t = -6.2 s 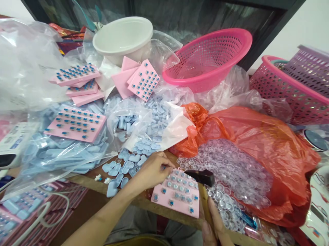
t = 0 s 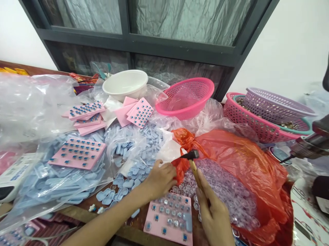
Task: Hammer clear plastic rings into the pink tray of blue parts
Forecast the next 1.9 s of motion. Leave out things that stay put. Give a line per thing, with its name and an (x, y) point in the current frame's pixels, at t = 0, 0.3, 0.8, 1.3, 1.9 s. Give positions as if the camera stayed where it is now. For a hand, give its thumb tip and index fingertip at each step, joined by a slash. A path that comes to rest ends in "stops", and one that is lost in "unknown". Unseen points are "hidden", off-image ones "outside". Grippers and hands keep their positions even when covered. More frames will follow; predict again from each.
small hammer with wooden handle: (193, 165) (197, 171) (197, 169) (192, 166) (189, 165)
clear and white bag of small blue parts: (141, 147) (138, 144) (137, 147) (134, 145) (133, 146)
left hand: (174, 179)/(172, 176) (167, 160)/(163, 161) (162, 149)/(165, 150) (155, 153)/(160, 145) (171, 154)/(176, 152)
right hand: (200, 193)/(197, 172) (204, 192)/(199, 174) (205, 190)/(201, 173) (203, 188)/(194, 168) (200, 188)/(192, 168)

